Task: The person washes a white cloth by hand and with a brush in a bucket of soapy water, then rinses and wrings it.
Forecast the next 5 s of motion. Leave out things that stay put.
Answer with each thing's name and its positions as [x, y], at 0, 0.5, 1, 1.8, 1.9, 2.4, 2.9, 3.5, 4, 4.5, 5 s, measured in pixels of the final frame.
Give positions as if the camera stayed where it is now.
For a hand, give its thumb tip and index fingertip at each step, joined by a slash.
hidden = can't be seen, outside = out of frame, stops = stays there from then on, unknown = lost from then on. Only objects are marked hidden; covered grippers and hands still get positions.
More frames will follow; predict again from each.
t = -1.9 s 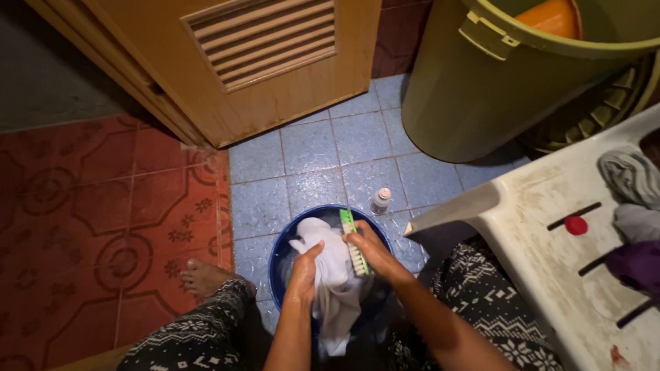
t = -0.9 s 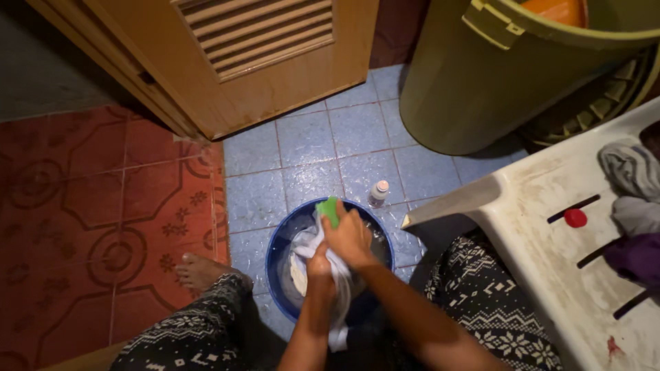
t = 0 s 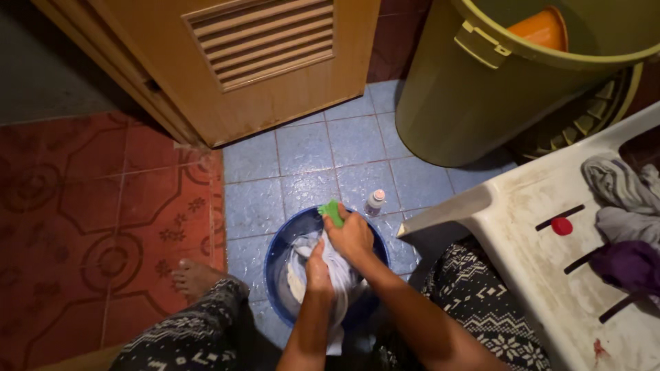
white cloth: [336, 270] [321, 264] [314, 254] [322, 253] [323, 253] [324, 236] [323, 258] [319, 242] [320, 243] [320, 262] [327, 284]
green scrub brush: [335, 218] [333, 237] [323, 252] [318, 247] [325, 250] [379, 232] [394, 237] [374, 239] [368, 207] [354, 221] [343, 252]
left hand: [318, 241]/[336, 235] [302, 232]/[324, 223] [294, 231]/[321, 221] [301, 231]/[321, 226] [304, 230]/[323, 226] [309, 211]/[331, 211] [304, 223]/[297, 228] [357, 285]/[353, 267] [311, 253]/[313, 249] [301, 252]/[315, 244] [293, 277]/[304, 277]
right hand: [325, 225]/[339, 210] [325, 234]/[338, 219] [317, 252]/[328, 232] [312, 247]/[326, 226] [317, 254]/[331, 229] [385, 210]/[361, 220] [404, 218]/[379, 231] [402, 216]/[361, 221] [385, 178]/[357, 191] [353, 195]/[333, 215] [341, 261]/[344, 246]

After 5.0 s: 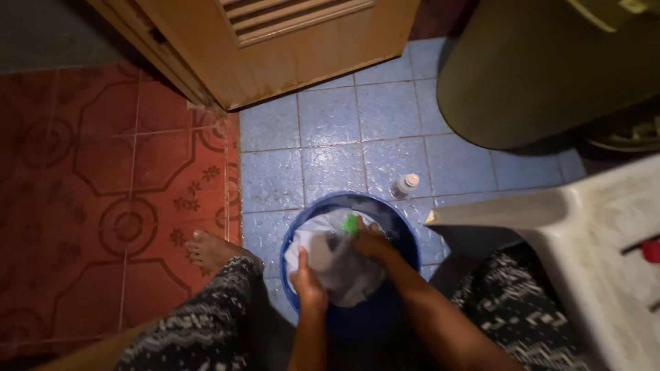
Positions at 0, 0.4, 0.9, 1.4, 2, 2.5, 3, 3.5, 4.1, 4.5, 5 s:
white cloth: [335, 260] [341, 275] [340, 274] [327, 242] [300, 252] [333, 246] [332, 243] [299, 233] [335, 237] [332, 231] [339, 226]
green scrub brush: [353, 229] [366, 255] [362, 245] [362, 235] [326, 232] [333, 204] [332, 200] [323, 221] [338, 189] [337, 190] [357, 172]
left hand: [301, 251]/[312, 250] [330, 270]/[336, 260] [313, 265]/[332, 252] [299, 232]/[321, 218] [309, 227]/[329, 219] [313, 220]/[335, 210] [315, 217]/[332, 207] [310, 215]/[330, 202] [314, 214]/[335, 202] [310, 214]/[333, 203] [300, 208]/[335, 195]
right hand: [350, 238]/[354, 223] [367, 252]/[368, 240] [351, 257]/[351, 249] [359, 239]/[360, 222] [323, 237]/[331, 209] [325, 213]/[343, 195] [321, 211]/[342, 200] [319, 222]/[339, 210] [327, 195]/[347, 186] [327, 203]/[340, 185] [347, 175]/[358, 166]

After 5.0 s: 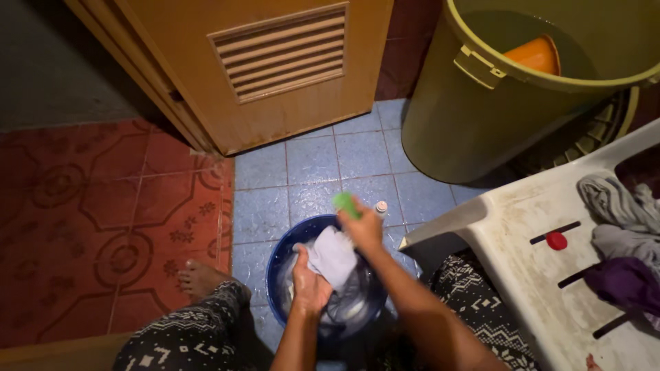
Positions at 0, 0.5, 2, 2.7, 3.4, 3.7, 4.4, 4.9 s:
white cloth: [333, 260] [330, 259] [327, 274] [334, 272] [334, 266] [336, 254] [332, 263] [338, 281]
green scrub brush: [350, 209] [374, 242] [331, 231] [350, 229] [377, 244] [378, 219] [355, 205] [330, 220]
left hand: [297, 242]/[330, 230] [309, 235]/[321, 221] [315, 246]/[335, 233] [317, 256]/[339, 244] [303, 239]/[334, 234] [318, 245]/[332, 229] [308, 241]/[329, 233] [319, 245]/[341, 236]
right hand: [340, 212]/[351, 204] [375, 222]/[361, 234] [322, 235]/[341, 231] [341, 231]/[354, 216] [373, 221]/[358, 229] [392, 194]/[367, 200] [355, 193]/[351, 196] [321, 228]/[332, 206]

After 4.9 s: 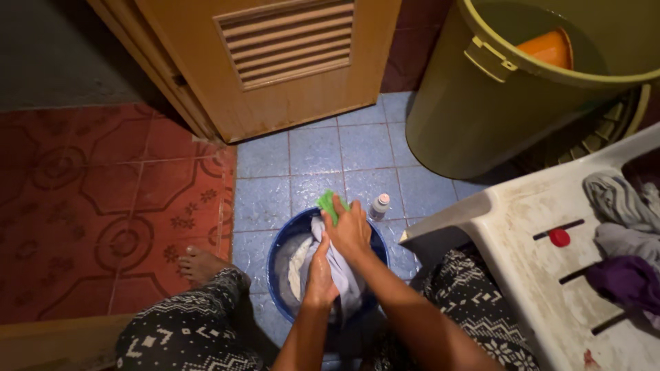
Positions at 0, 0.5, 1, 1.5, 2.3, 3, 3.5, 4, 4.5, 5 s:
white cloth: [338, 270] [331, 271] [327, 265] [314, 241] [314, 234] [335, 251] [328, 243] [338, 235] [329, 229] [326, 255]
green scrub brush: [332, 209] [325, 227] [321, 219] [321, 244] [320, 250] [355, 205] [377, 194] [377, 166] [317, 254] [331, 229]
left hand: [320, 234]/[342, 226] [315, 238]/[336, 228] [314, 237]/[324, 226] [307, 234]/[325, 226] [306, 234]/[323, 227] [314, 226]/[335, 220] [303, 216]/[317, 218] [329, 236]/[329, 226] [302, 227]/[325, 218] [315, 235]/[333, 227]
right hand: [323, 218]/[334, 196] [313, 236]/[329, 207] [317, 233]/[324, 205] [319, 254]/[326, 220] [318, 258]/[327, 224] [350, 212]/[366, 198] [390, 192]/[364, 197] [382, 157]/[362, 167] [320, 265]/[326, 230] [325, 251]/[331, 219]

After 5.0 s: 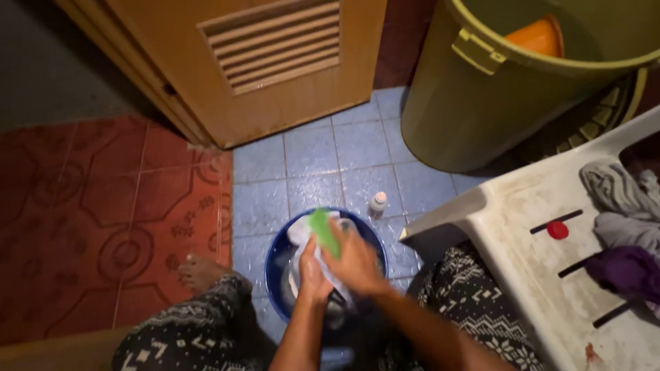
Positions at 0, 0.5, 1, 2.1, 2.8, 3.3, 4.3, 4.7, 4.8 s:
white cloth: [323, 260] [331, 263] [314, 260] [328, 262] [322, 265] [317, 260] [321, 264] [311, 254] [310, 248]
green scrub brush: [326, 234] [335, 216] [328, 236] [368, 228] [330, 230] [320, 247] [334, 249] [351, 250] [352, 251]
left hand: [311, 240]/[330, 231] [317, 239]/[334, 230] [296, 237]/[318, 227] [302, 234]/[328, 233] [310, 250]/[324, 241] [308, 248]/[324, 243] [312, 248]/[326, 244] [292, 213]/[306, 207] [290, 211]/[306, 204]
right hand: [321, 256]/[326, 223] [326, 232]/[337, 210] [322, 251]/[334, 224] [366, 236]/[363, 222] [331, 241]/[336, 223] [322, 261]/[333, 248] [330, 264]/[340, 238] [351, 254]/[355, 245] [355, 248]/[349, 247]

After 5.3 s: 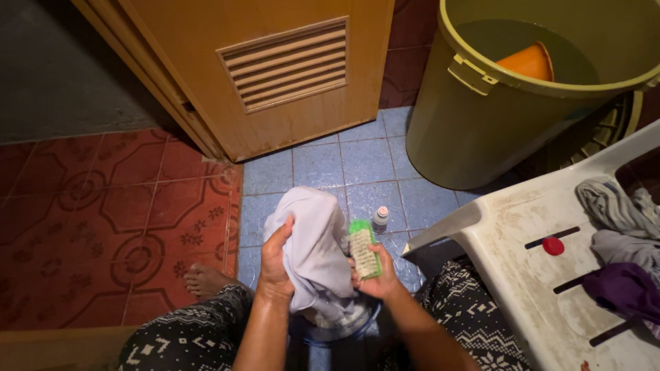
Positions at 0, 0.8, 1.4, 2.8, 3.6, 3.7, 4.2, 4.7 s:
white cloth: [313, 247] [338, 276] [348, 278] [313, 261] [329, 281] [332, 275] [314, 276] [332, 298]
green scrub brush: [364, 249] [354, 213] [358, 207] [351, 249] [327, 214] [331, 212] [341, 270] [352, 275]
left hand: [289, 219]/[313, 208] [318, 242]/[316, 233] [328, 239]/[340, 238] [288, 227]/[290, 223] [337, 267]/[328, 222] [334, 260]/[329, 234] [328, 269]/[327, 270] [313, 263]/[316, 266]
right hand: [369, 247]/[350, 249] [369, 217]/[333, 222] [378, 226]/[334, 212] [360, 242]/[333, 248] [326, 221]/[319, 211] [327, 222]/[323, 213] [336, 286]/[357, 267] [351, 291]/[371, 278]

